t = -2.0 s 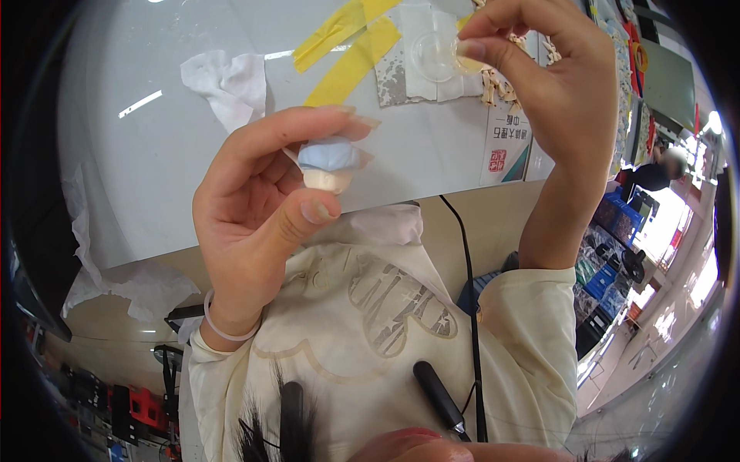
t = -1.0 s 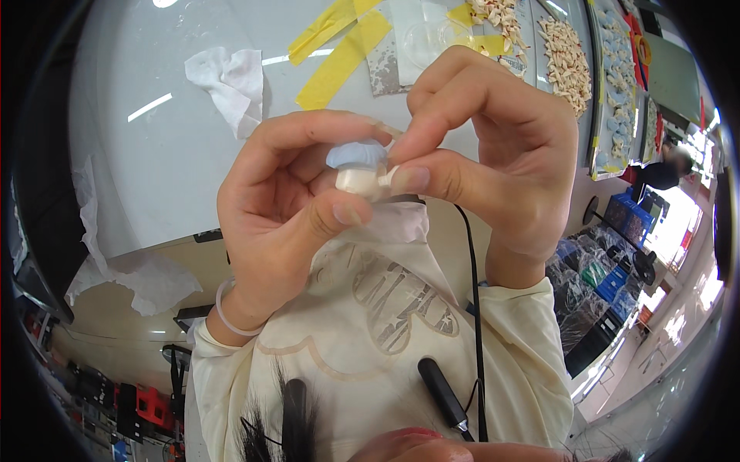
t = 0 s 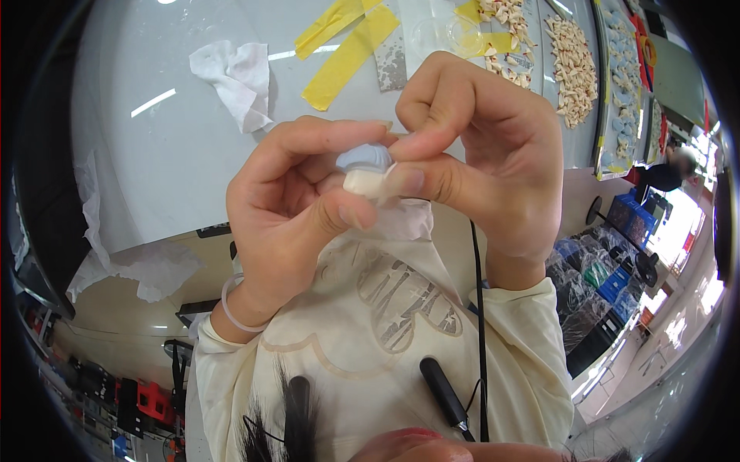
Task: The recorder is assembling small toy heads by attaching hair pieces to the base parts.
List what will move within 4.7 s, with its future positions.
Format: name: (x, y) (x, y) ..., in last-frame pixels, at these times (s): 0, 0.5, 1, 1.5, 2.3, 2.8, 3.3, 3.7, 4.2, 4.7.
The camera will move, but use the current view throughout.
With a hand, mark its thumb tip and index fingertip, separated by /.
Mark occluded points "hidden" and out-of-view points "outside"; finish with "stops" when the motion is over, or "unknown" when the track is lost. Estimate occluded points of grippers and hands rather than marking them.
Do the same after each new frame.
toy head with blue hair: (365, 171) (370, 181) (369, 182) (457, 198) (634, 117) hidden hidden hidden hidden hidden
small cream pointed ear piece: (390, 172) (395, 183) (395, 186) (461, 219) hidden hidden hidden hidden hidden hidden
toy head with blue hair: hidden hidden hidden outside outside outside (184, 22) (335, 136) (365, 149) (374, 145)
left hand: (364, 224)/(358, 128) (363, 237)/(358, 135) (362, 238)/(349, 128) (411, 197)/(397, 106) (93, 288)/(86, 234) outside (198, 25)/outside (357, 173)/(329, 108) (380, 176)/(368, 108) (385, 183)/(378, 112)
right hand: (388, 199)/(420, 161) (395, 199)/(416, 157) (400, 222)/(417, 158) (451, 231)/(466, 158) (631, 114)/(636, 104) (580, 82)/(582, 73) (605, 85)/(602, 71) (610, 84)/(609, 75) (600, 87)/(605, 76) (562, 70)/(566, 46)

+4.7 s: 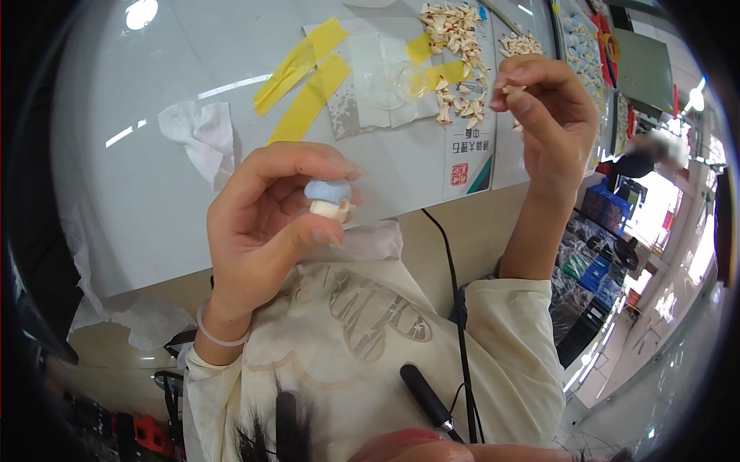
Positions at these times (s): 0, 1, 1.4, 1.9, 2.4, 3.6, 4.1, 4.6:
toy head with blue hair: (330, 200) (314, 179) (273, 186) (323, 196) (333, 189) (313, 219) (294, 205) (307, 194)
small cream pointed ear piece: (512, 90) (473, 60) (443, 68) (412, 67) (430, 118) (338, 218) (322, 203) (308, 196)
left hand: (341, 234)/(331, 169) (316, 211)/(316, 131) (317, 220)/(302, 173) (340, 241)/(311, 171) (332, 236)/(321, 154) (344, 251)/(306, 189) (313, 248)/(287, 168) (311, 243)/(304, 155)
right hand: (512, 98)/(516, 74) (485, 64)/(486, 43) (452, 73)/(454, 56) (431, 71)/(438, 60) (426, 124)/(442, 103) (405, 172)/(421, 145) (477, 74)/(477, 64) (532, 83)/(526, 67)

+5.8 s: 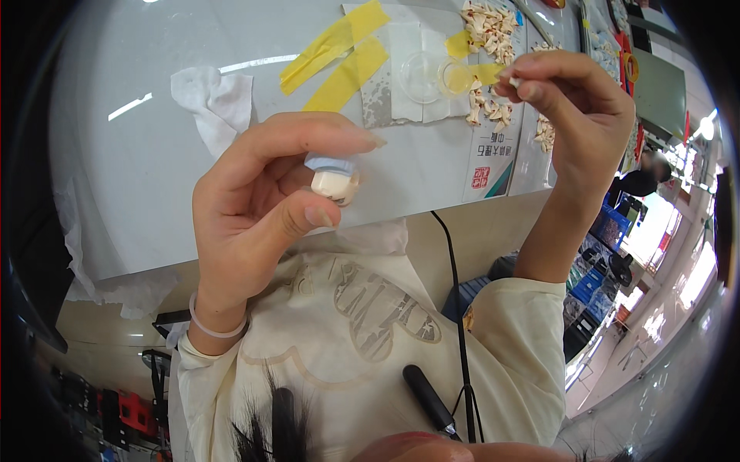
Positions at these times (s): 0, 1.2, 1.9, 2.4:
toy head with blue hair: (333, 179) (347, 191) (390, 226) (406, 219)
small cream pointed ear piece: (515, 82) (474, 97) (416, 214) (434, 224)
left hand: (340, 219)/(334, 130) (360, 241)/(350, 133) (396, 267)/(384, 195) (407, 260)/(404, 155)
right hand: (519, 91)/(526, 66) (467, 105)/(493, 75) (392, 242)/(435, 213) (445, 274)/(478, 191)

